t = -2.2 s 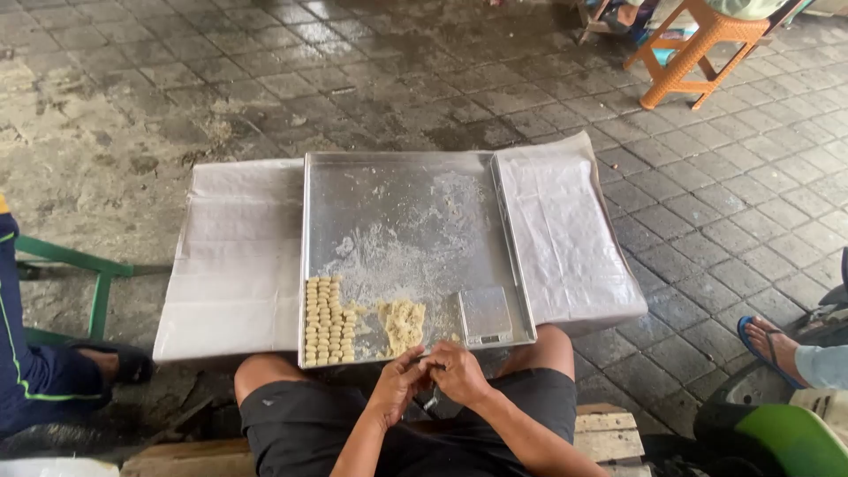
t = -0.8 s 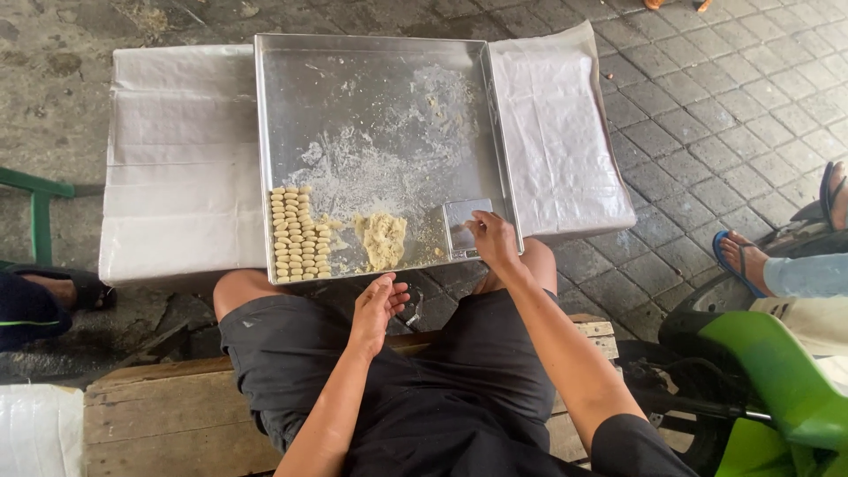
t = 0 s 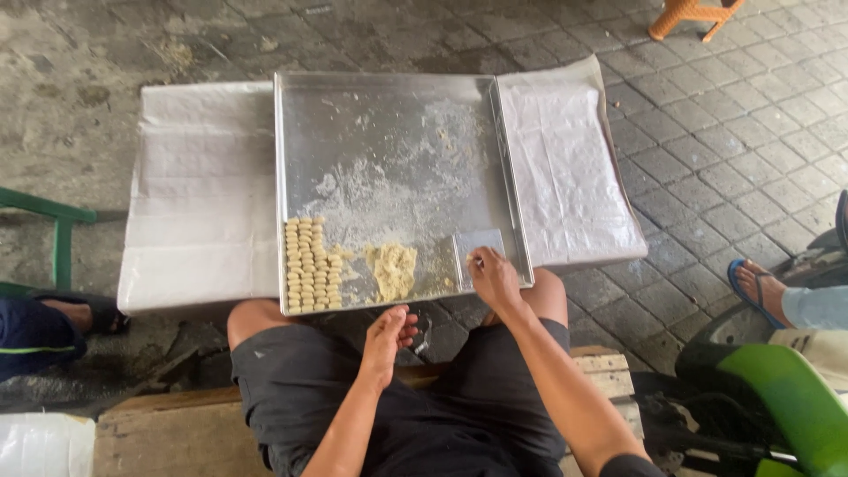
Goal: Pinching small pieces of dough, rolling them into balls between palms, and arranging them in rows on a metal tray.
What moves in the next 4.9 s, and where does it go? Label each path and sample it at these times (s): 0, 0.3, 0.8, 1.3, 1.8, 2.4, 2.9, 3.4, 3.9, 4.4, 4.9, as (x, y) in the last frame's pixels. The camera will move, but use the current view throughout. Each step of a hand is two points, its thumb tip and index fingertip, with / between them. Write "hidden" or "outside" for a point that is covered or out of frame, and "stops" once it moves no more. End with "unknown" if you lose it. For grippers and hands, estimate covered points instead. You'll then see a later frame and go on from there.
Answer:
small pale dough piece: (478, 261) (424, 312) (420, 326) (413, 332) (407, 339) hidden hidden hidden hidden (416, 353) (420, 347)
left hand: (401, 311)/(406, 308) (413, 314)/(428, 319) (416, 323)/(428, 329) (412, 327)/(428, 330) (409, 335)/(419, 323) (412, 341)/(426, 339) (422, 341)/(440, 339) (417, 337)/(436, 344) (421, 339)/(438, 340) (420, 349)/(433, 345) (420, 341)/(435, 351)
right hand: (471, 261)/(471, 256) (422, 315)/(418, 305) (421, 325)/(411, 315) (417, 329)/(411, 319) (417, 336)/(404, 325) (423, 339)/(410, 334) (423, 341)/(416, 337) (423, 339)/(417, 334) (421, 341)/(416, 333) (420, 351)/(413, 342) (424, 347)/(419, 337)

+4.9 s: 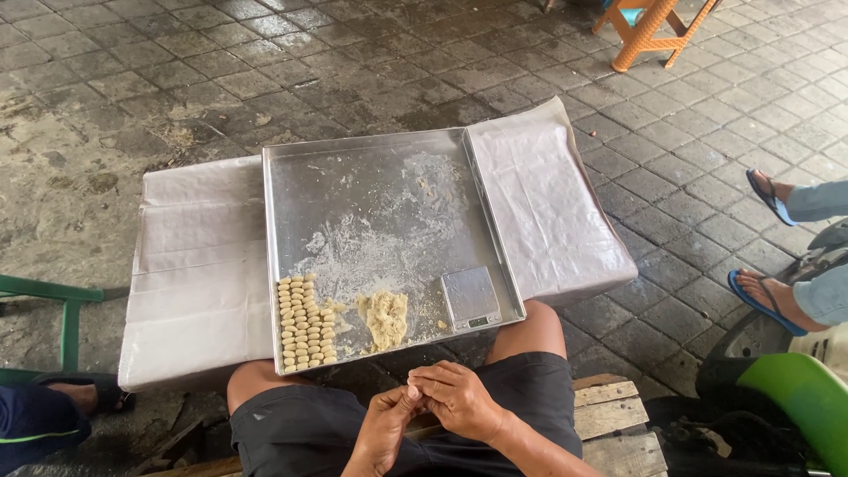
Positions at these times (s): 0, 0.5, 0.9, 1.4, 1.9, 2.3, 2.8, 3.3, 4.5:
left hand: (416, 387)/(432, 396) (422, 386)/(437, 399) (427, 391)/(443, 391) (422, 386)/(437, 395) (425, 396)/(433, 393) (419, 392)/(433, 395) (421, 390)/(422, 389) (433, 392)/(435, 375) (434, 392)/(424, 359)
right hand: (418, 393)/(411, 383) (424, 386)/(415, 379) (425, 390)/(413, 381) (420, 390)/(421, 383) (427, 395)/(412, 386) (422, 393)/(412, 383) (428, 364)/(423, 340) (436, 329)/(411, 317) (426, 331)/(414, 297)

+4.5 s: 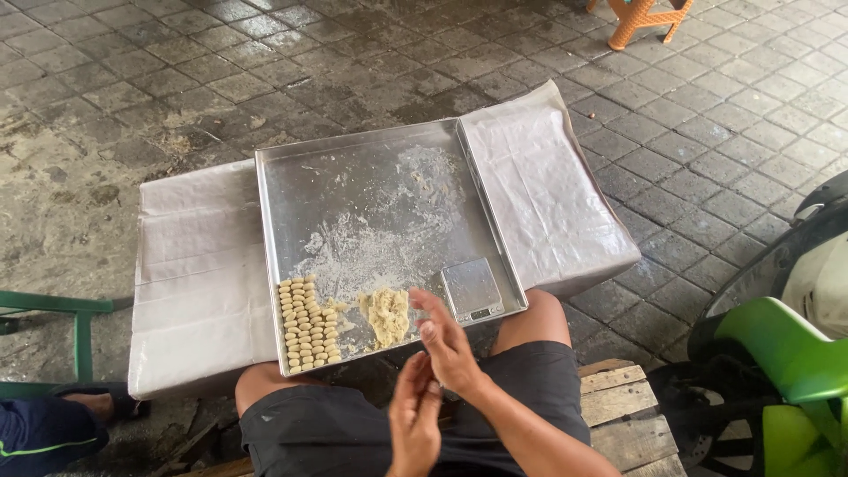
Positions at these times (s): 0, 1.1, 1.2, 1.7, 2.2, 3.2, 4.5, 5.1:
left hand: (436, 385)/(425, 353) (421, 385)/(397, 322) (439, 423)/(423, 335) (426, 398)/(402, 318) (433, 375)/(398, 311) (451, 417)/(414, 329) (399, 375)/(380, 316) (379, 362)/(369, 314)
right hand: (423, 326)/(410, 293) (435, 359)/(411, 307) (445, 340)/(425, 287) (446, 363)/(415, 326) (457, 353)/(416, 331) (456, 331)/(424, 294) (420, 387)/(384, 356) (416, 382)/(392, 345)

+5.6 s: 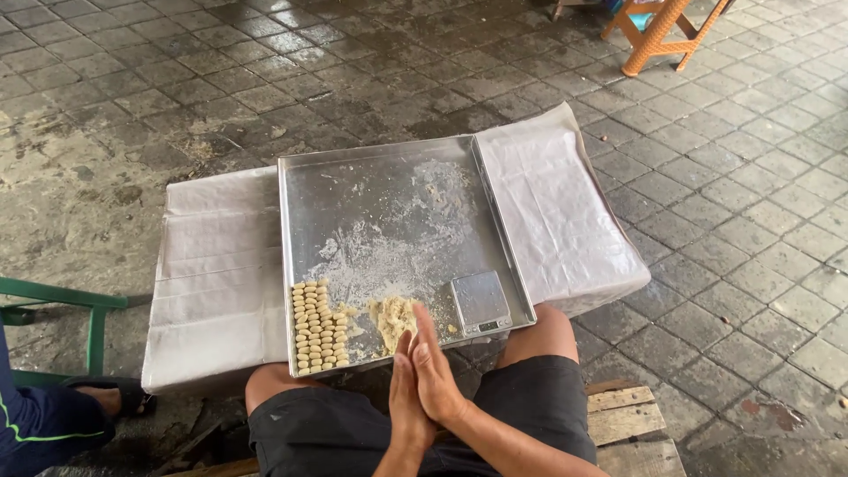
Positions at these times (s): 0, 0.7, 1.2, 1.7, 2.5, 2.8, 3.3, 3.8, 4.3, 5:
small pale dough piece: hidden hidden hidden hidden (424, 303) (421, 302) (428, 330) (385, 325) hidden hidden
left hand: (401, 362)/(406, 330) (363, 346)/(365, 300) (376, 296)/(374, 252) (383, 280)/(426, 262) (418, 300)/(424, 280) (422, 308)/(419, 290) (428, 333)/(418, 323) (387, 333)/(391, 323) (340, 312)/(342, 309) (405, 324)/(395, 328)
right hand: (420, 346)/(417, 307) (401, 368)/(392, 330) (406, 315)/(396, 272) (414, 261)/(427, 217) (426, 307)/(421, 303) (428, 305)/(423, 296) (428, 337)/(424, 325) (425, 348)/(423, 330) (447, 339)/(445, 326) (432, 354)/(431, 342)

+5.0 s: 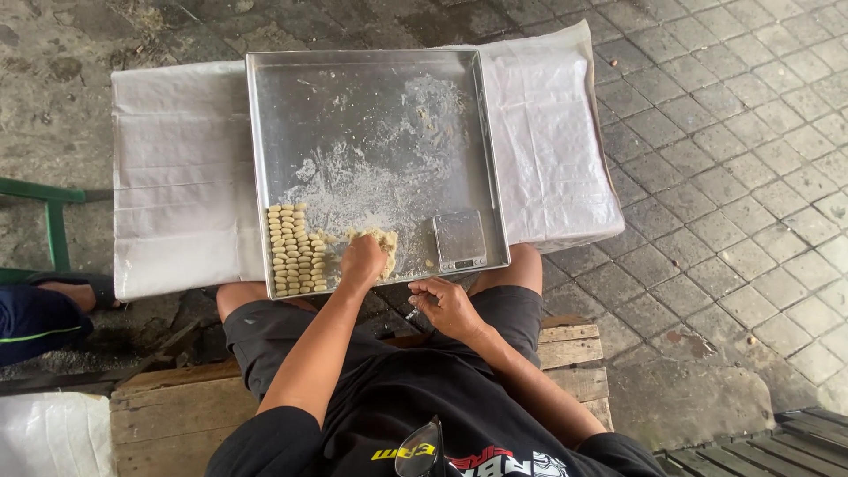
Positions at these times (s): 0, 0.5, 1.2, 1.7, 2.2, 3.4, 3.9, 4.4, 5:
small pale dough piece: hidden hidden hidden (380, 256) (380, 260) (397, 266) (394, 263) (377, 261) (380, 264)
left hand: (384, 256)/(374, 258) (378, 258)/(375, 257) (383, 264)/(377, 262) (375, 262)/(378, 257) (379, 262)/(382, 261) (392, 264)/(396, 258) (390, 262)/(394, 264) (376, 261)/(376, 261) (378, 259)/(383, 261)
right hand: (410, 297)/(410, 285) (401, 288)/(399, 278) (385, 289)/(386, 274) (388, 280)/(393, 276) (383, 271)/(379, 252) (397, 257)/(398, 254) (394, 263)/(390, 259) (398, 256)/(396, 253) (397, 259)/(392, 249)

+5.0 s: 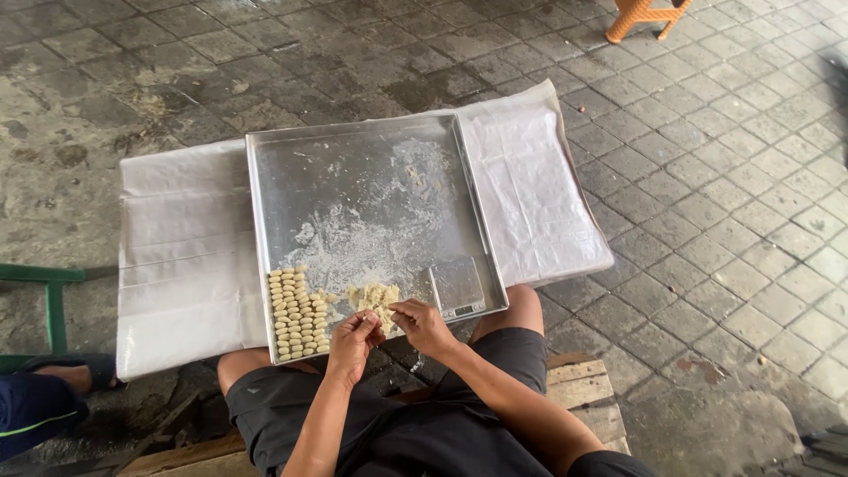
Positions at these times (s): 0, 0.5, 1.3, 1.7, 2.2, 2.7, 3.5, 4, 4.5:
small pale dough piece: (376, 318) (392, 314) (435, 293) (454, 285) (451, 284) (401, 323) (388, 333) stops
left hand: (374, 313)/(379, 315) (385, 310)/(397, 311) (399, 317)/(391, 303) (373, 311)/(371, 305) (362, 322)/(363, 317) (395, 321)/(408, 327) (390, 334)/(402, 336) (388, 324)/(397, 320) (390, 327)/(399, 325)
right hand: (392, 312)/(387, 302) (395, 312)/(390, 310) (402, 324)/(396, 315) (453, 289)/(455, 278) (452, 288)/(451, 283) (401, 327)/(397, 319) (392, 339)/(385, 332) (392, 327)/(385, 318) (396, 331)/(390, 323)

